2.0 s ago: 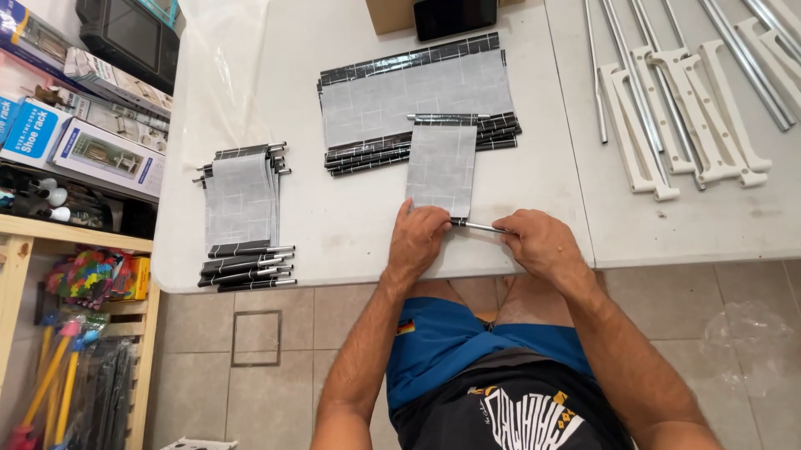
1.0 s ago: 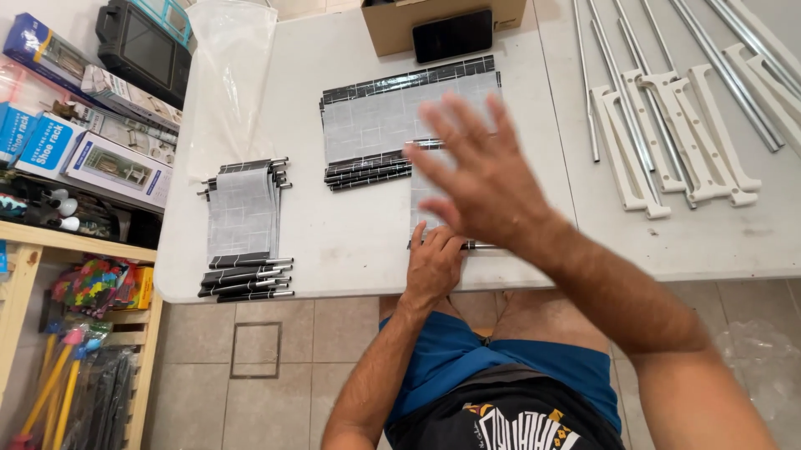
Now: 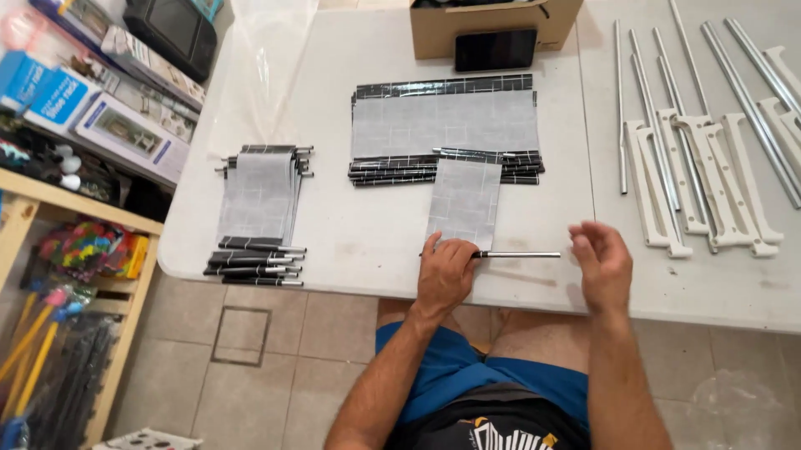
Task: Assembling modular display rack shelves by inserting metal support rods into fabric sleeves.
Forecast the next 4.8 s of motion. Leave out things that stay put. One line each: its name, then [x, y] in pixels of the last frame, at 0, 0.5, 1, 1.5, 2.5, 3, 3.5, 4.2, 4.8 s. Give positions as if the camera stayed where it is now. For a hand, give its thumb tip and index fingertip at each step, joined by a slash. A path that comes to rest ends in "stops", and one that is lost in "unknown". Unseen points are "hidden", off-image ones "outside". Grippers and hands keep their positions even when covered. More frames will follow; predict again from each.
small gray and black fabric sleeve: [464, 201] [464, 178] [263, 93] [251, 208] [265, 204] stops
short metal rod: [501, 255] [472, 211] [367, 235] [281, 254] stops
left hand: [480, 257]/[475, 253] [456, 205]/[458, 204] [238, 33]/[232, 39] [293, 274]/[300, 260] [434, 269]/[430, 264] [437, 271]/[435, 266] stops
right hand: [576, 239]/[585, 223] [531, 257]/[533, 233] [502, 271]/[501, 258] [723, 358]/outside [540, 275]/[544, 258] [538, 272]/[544, 262] [534, 271]/[540, 266] [536, 266]/[539, 267] [537, 269]/[541, 274]

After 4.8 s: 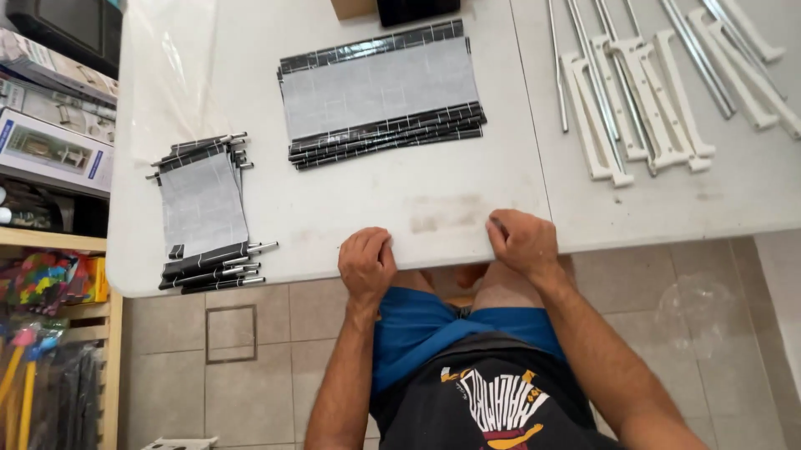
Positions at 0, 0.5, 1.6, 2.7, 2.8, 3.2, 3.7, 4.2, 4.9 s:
long metal rod: [596, 85] [596, 85] [596, 85] [552, 157] [554, 150] [544, 151] [544, 154] [536, 155] [538, 216]
long metal rod: [592, 60] [592, 60] [592, 60] [566, 104] [575, 95] [564, 98] [567, 92] [553, 96] [532, 168]
large gray and black fabric sleeve: [380, 87] [380, 87] [380, 87] [380, 87] [380, 87] [378, 84] [375, 100] [373, 172] [337, 152]
left hand: [388, 241]/[390, 238] [384, 239]/[388, 238] [383, 239]/[389, 235] [402, 133]/[401, 123] [409, 126]/[407, 112] [421, 127]/[415, 118] [392, 137]/[387, 143] [440, 240]/[440, 218] [391, 192]/[392, 192]
right hand: [486, 221]/[491, 224] [491, 218]/[491, 206] [600, 103]/[621, 113] [550, 207]/[537, 203] [546, 205]/[537, 200] [537, 208]/[529, 203] [539, 207]/[529, 201] [535, 209]/[526, 204] [592, 231]/[593, 224]

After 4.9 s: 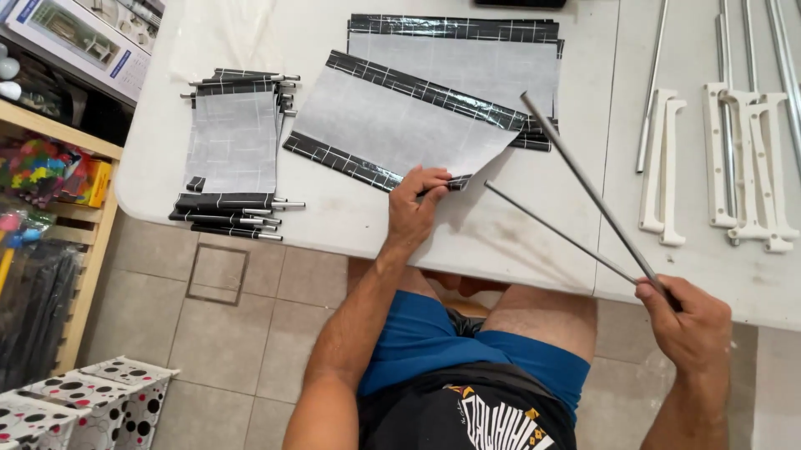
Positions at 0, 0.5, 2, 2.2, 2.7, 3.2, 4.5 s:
long metal rod: [588, 254] [612, 273] [453, 214] [440, 221] [418, 221] [418, 221] [447, 225]
long metal rod: [598, 202] [584, 217] [603, 125] [653, 126] [654, 223] [668, 300] [510, 149]
large gray and black fabric sleeve: [400, 127] [398, 129] [471, 180] [472, 187] [455, 177] [462, 177] [479, 187]
left hand: [446, 187]/[446, 187] [458, 195]/[456, 194] [534, 251]/[530, 256] [510, 266]/[508, 262] [554, 182]/[570, 177] [565, 189]/[571, 189] [589, 193]/[579, 196]
right hand: [642, 286]/[645, 278] [641, 293]/[651, 287] [564, 259]/[559, 256] [605, 261]/[596, 255] [689, 312]/[688, 293] [714, 363]/[714, 361] [650, 185]/[640, 176]

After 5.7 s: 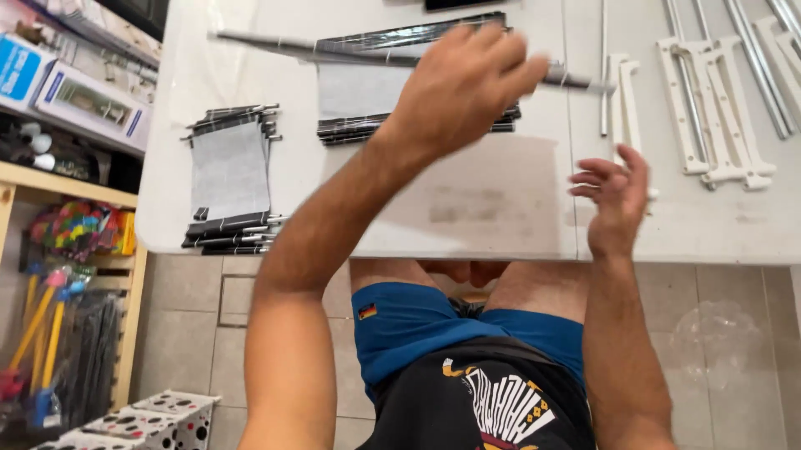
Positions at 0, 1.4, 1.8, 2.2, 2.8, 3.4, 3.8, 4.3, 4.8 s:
long metal rod: hidden [411, 219] [420, 209] [428, 214] stops
long metal rod: [413, 63] [445, 128] [438, 117] [428, 123] [428, 123] [428, 123] [420, 122] [421, 114] [429, 119]
large gray and black fabric sleeve: [400, 58] [428, 179] [421, 164] [418, 171] [418, 171] [418, 171] [413, 173] [414, 166] [421, 169]
white plastic side bracket: [617, 106] [617, 106] [617, 106] [621, 107] [600, 147] [578, 169] [582, 153] [547, 167] [557, 183]
left hand: [520, 68]/[533, 65] [380, 125]/[372, 93] [472, 260]/[486, 231] [494, 235]/[498, 221] [504, 228]/[504, 228] [510, 170]/[503, 172] [514, 122]/[513, 118] [516, 108]/[514, 107] [523, 118]/[526, 118]
right hand: [619, 178]/[618, 149] [547, 153]/[548, 145] [545, 160]/[547, 138] [607, 161]/[618, 147] [595, 184]/[599, 159] [588, 179]/[572, 174] [605, 140]/[592, 125] [557, 144]/[546, 123] [557, 155]/[557, 119]

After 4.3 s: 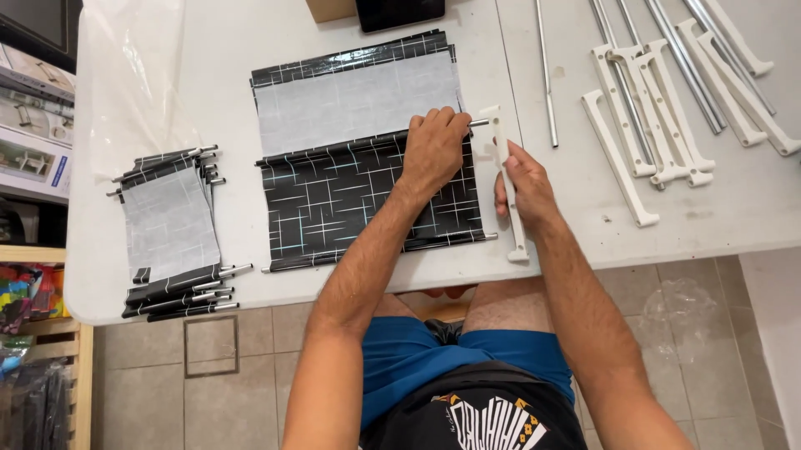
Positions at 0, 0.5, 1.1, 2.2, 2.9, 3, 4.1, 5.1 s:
long metal rod: [380, 254] [380, 254] [380, 254] [380, 254] [380, 254] [380, 254] [385, 267] [392, 268]
long metal rod: [372, 141] [381, 145] [375, 147] [376, 151] [372, 158] [373, 153] [372, 158] [376, 175]
large gray and black fabric sleeve: [370, 199] [379, 200] [375, 200] [377, 205] [377, 211] [380, 207] [377, 207] [386, 212]
white plastic side bracket: [506, 184] [519, 198] [518, 199] [519, 201] [512, 207] [513, 201] [500, 197] [504, 190]
left hand: [467, 127]/[466, 125] [476, 136]/[478, 134] [475, 140]/[476, 141] [474, 143]/[482, 147] [486, 149]/[482, 158] [493, 152]/[484, 151] [494, 246]/[490, 244] [495, 242]/[501, 246]
right hand: [513, 159]/[498, 138] [514, 170]/[509, 133] [512, 167]/[511, 131] [510, 169]/[514, 134] [499, 172]/[506, 141] [498, 172]/[507, 137] [508, 214]/[508, 188] [509, 214]/[511, 183]

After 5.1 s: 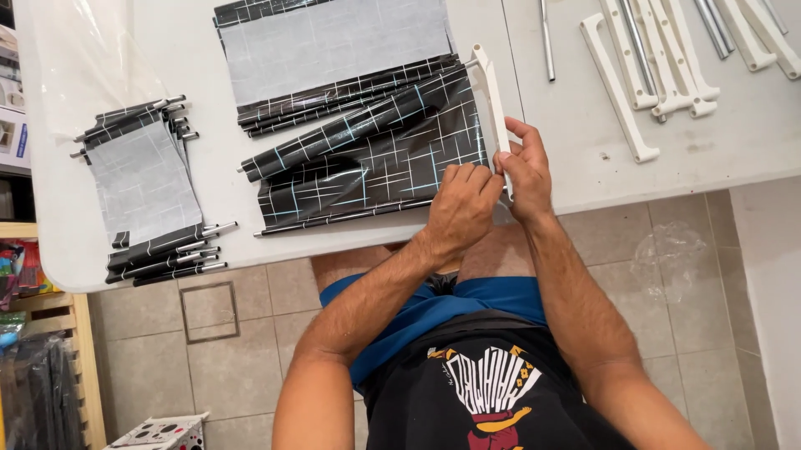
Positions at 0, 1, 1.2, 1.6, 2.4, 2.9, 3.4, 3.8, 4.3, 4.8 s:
long metal rod: [379, 212] [240, 118] [284, 75] [289, 78] [391, 212] stops
long metal rod: [358, 117] [436, 36] [530, 34] [536, 41] [394, 97] [393, 101] [384, 84] [381, 84] [375, 85] [372, 83]
large gray and black fabric sleeve: [370, 156] [320, 65] [394, 71] [406, 70] [394, 155] [391, 159] [385, 153] [380, 152] [375, 154] [372, 152]
white plastic side bracket: [497, 121] [433, 148] [410, 169] [413, 160] [264, 130] [260, 169] [260, 169] [260, 169] [246, 182] [239, 179]
white plastic side bracket: [618, 89] [618, 89] [618, 89] [618, 89] [618, 89] [612, 69] [584, 120] [540, 138] [527, 143] [524, 137]
left hand: [488, 184]/[494, 189] [366, 181]/[358, 173] [341, 161]/[343, 150] [353, 157]/[348, 155] [327, 104]/[333, 92] [487, 94]/[483, 91] [493, 71]/[483, 72] [494, 71]/[486, 72] [482, 68]/[486, 79] [473, 69]/[485, 72]
right hand: [503, 156]/[503, 122] [528, 142]/[562, 106] [483, 103]/[488, 76] [477, 107]/[479, 102] [501, 204]/[497, 188] [588, 79]/[605, 63] [589, 73]/[593, 28] [538, 81]/[534, 42] [532, 82]/[529, 43] [526, 82]/[527, 39]

